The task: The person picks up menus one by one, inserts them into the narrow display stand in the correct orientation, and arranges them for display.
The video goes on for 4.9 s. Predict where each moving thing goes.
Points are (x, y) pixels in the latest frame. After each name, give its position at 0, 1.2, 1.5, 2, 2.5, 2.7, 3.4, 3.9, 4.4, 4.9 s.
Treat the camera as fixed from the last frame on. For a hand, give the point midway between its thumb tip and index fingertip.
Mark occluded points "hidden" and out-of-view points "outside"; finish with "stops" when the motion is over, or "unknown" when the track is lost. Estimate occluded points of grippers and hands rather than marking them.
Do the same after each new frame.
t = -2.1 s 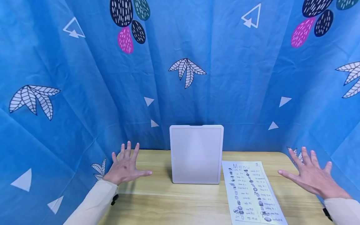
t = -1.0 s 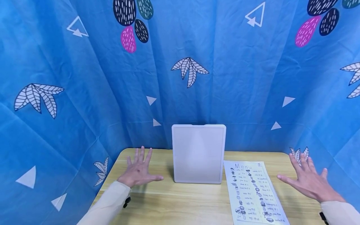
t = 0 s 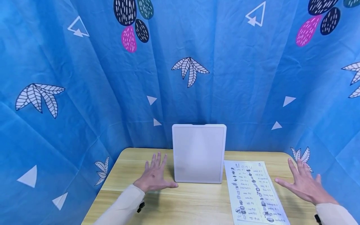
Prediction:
left hand: (170, 169) (188, 178) (194, 181) (202, 184) (208, 184) (210, 187) (220, 190) (225, 191) (231, 194) (232, 193)
right hand: (284, 167) (279, 172) (279, 173) (280, 176) (278, 179) (278, 180) (274, 181) (272, 182) (270, 182) (267, 183)

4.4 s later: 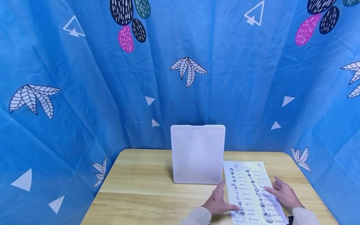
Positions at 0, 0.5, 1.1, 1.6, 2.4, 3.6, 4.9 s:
white illustrated paper menu: (251, 191) (251, 191) (250, 192) (250, 188) (251, 183) (253, 161) (239, 142)
left hand: (230, 195) (232, 194) (227, 189) (228, 187) (226, 186) (224, 167) (208, 149)
right hand: (269, 182) (266, 184) (266, 184) (267, 186) (270, 185) (276, 166) (263, 148)

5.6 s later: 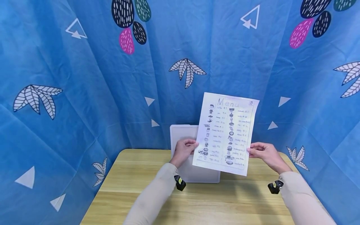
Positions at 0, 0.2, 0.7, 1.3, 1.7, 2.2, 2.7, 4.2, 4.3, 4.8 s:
white illustrated paper menu: (226, 136) (222, 133) (217, 130) (212, 122) (210, 118) (208, 110) (205, 102) (198, 87) stops
left hand: (196, 144) (193, 142) (188, 140) (184, 135) (181, 131) (179, 124) (177, 116) (170, 104) stops
right hand: (246, 150) (243, 148) (238, 144) (234, 135) (231, 131) (230, 124) (227, 115) (220, 101) stops

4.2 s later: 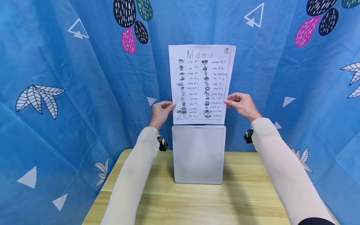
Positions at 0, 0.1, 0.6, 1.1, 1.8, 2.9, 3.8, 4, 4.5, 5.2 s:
white illustrated paper menu: (201, 87) (201, 87) (201, 88) (199, 89) (201, 90) (200, 96) (199, 100) (198, 101) (200, 104) (199, 107)
right hand: (223, 101) (223, 101) (223, 102) (222, 102) (223, 104) (222, 108) (222, 112) (222, 108) (228, 82) (228, 77)

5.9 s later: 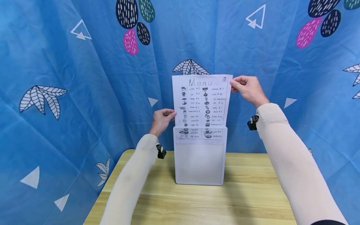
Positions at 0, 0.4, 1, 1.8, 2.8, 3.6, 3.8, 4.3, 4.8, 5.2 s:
white illustrated paper menu: (201, 111) (201, 114) (201, 117) (201, 119) (201, 123) (201, 128) (201, 128) (201, 131) (201, 133) (201, 134)
left hand: (173, 113) (173, 115) (174, 118) (174, 116) (171, 91) (174, 96) (174, 96) (173, 99) (173, 101) (173, 103)
right hand: (229, 83) (228, 85) (228, 89) (227, 93) (226, 94) (226, 96) (226, 96) (227, 99) (227, 101) (226, 104)

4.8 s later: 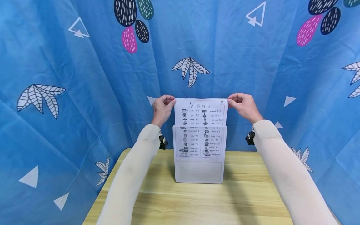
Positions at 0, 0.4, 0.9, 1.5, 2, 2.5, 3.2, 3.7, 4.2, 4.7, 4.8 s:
white illustrated paper menu: (200, 132) (200, 133) (200, 135) (200, 137) (200, 138) (200, 140) (199, 143) (199, 145) (199, 146) stops
left hand: (172, 99) (173, 101) (173, 104) (172, 106) (172, 107) (173, 109) (172, 113) (173, 115) (173, 117) stops
right hand: (226, 100) (226, 102) (225, 104) (224, 107) (224, 108) (224, 110) (223, 114) (223, 116) (223, 118) stops

